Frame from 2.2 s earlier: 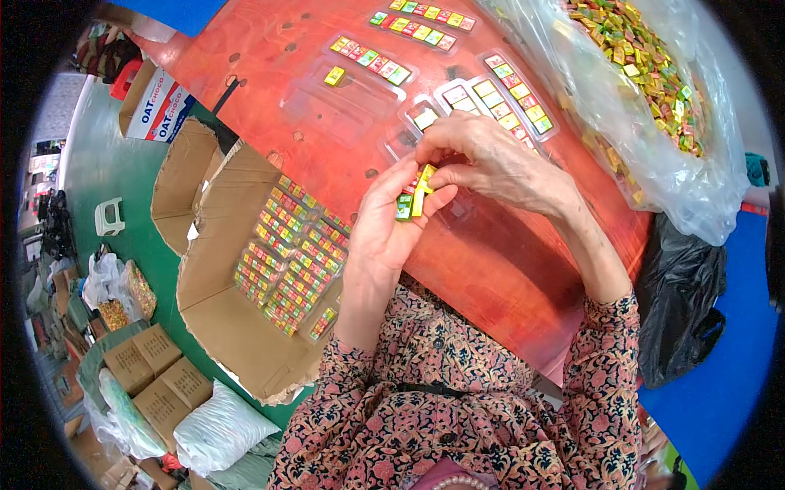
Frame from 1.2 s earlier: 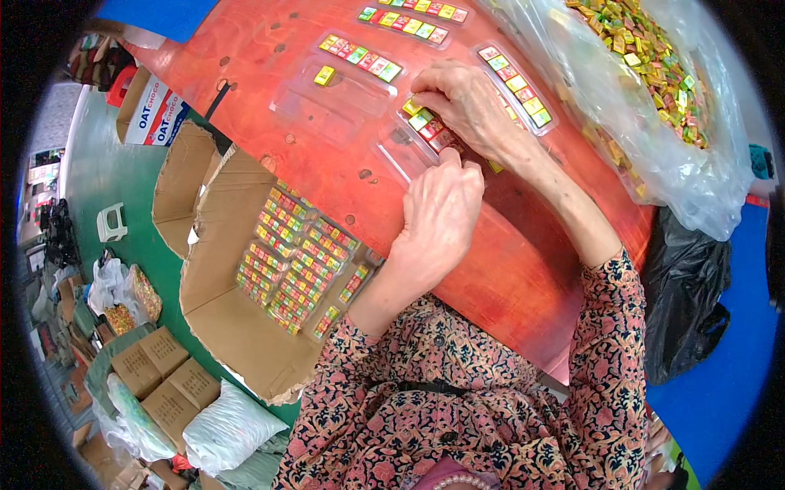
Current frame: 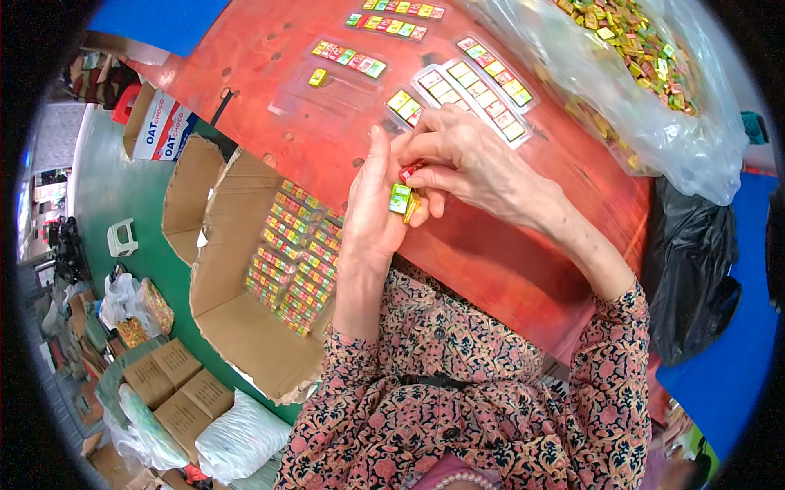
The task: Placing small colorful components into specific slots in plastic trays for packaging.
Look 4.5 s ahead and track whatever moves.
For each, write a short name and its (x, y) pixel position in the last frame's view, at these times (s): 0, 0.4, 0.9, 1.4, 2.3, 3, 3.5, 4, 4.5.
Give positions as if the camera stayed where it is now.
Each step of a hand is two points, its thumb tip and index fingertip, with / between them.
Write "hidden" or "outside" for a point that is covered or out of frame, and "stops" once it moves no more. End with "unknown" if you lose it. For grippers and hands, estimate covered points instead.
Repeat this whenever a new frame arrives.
small yellow block: (411, 208) (388, 202) (404, 184) (446, 195) (446, 149) stops
small green block: (400, 197) (383, 223) (426, 222) (435, 240) (412, 186) (489, 153) (478, 166) (473, 163) (477, 158)
small red block: (408, 173) (501, 122) hidden hidden hidden hidden hidden hidden hidden
left hand: (364, 127)/(434, 134) (357, 164)/(409, 155) (382, 162)/(437, 154) (428, 181)/(469, 179) (413, 136)/(434, 137) (431, 119)/(440, 109) (448, 142)/(446, 123) (445, 142)/(443, 122) (448, 135)/(445, 116)
right hand: (417, 172)/(411, 157) (502, 111)/(485, 107) (456, 196)/(443, 176) (481, 207)/(484, 195) (479, 159)/(481, 154) (484, 167)/(487, 145) (473, 178)/(491, 158) (478, 172)/(492, 159) (486, 163)/(494, 160)

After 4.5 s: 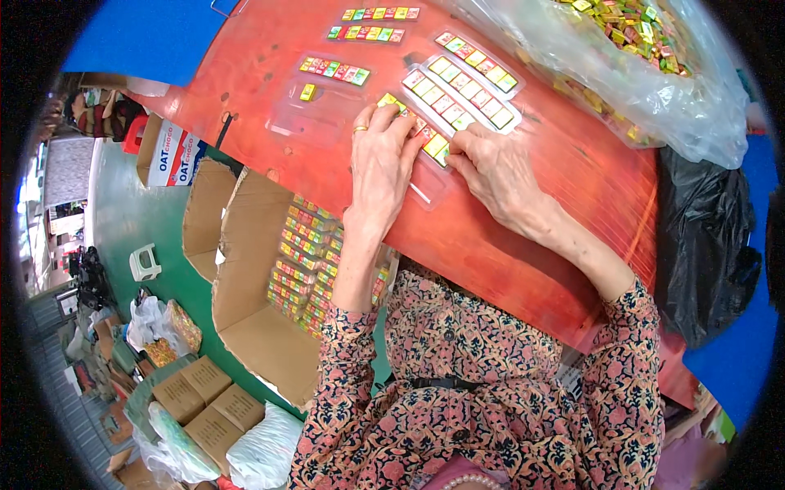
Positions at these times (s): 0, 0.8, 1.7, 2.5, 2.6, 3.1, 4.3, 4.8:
left hand: (415, 137)/(410, 119) (406, 178)/(388, 148) (409, 203)/(376, 169) (399, 203)/(369, 171) (374, 191)/(347, 166) (296, 93)/(289, 97) outside outside
right hand: (457, 158)/(464, 154) (492, 151)/(483, 147) (402, 153)/(401, 144) (386, 150)/(388, 148) (386, 142)/(390, 139) (434, 149)/(438, 147) (661, 17)/outside outside

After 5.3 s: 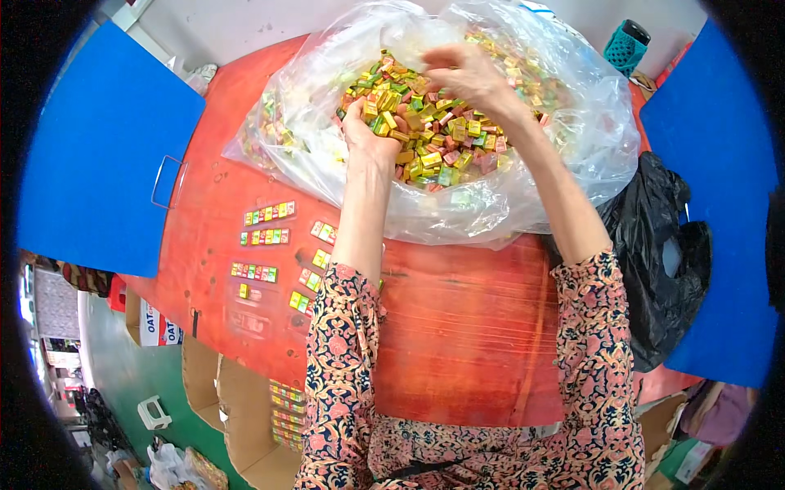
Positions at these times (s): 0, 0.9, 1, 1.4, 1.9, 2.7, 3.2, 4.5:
handful of colorful blocks: (381, 115) (392, 264) (428, 298) (448, 349) (390, 363) (313, 428) (299, 419) (289, 417)
small red block: hidden hidden hidden (474, 94) (422, 149) (295, 378) hidden hidden
left hand: (355, 94)/(371, 87) (373, 223)/(397, 225) (406, 261)/(429, 265) (437, 318)/(460, 324) (375, 339)/(394, 346) (301, 409)/(316, 413) (284, 404)/(297, 404) (274, 402)/(285, 402)
right hand: (421, 80)/(418, 59) (493, 84)/(487, 79) (478, 85)/(472, 77) (473, 99)/(473, 90) (427, 150)/(428, 142) (290, 373)/(293, 370) (280, 392)/(284, 393) (285, 405)/(288, 402)

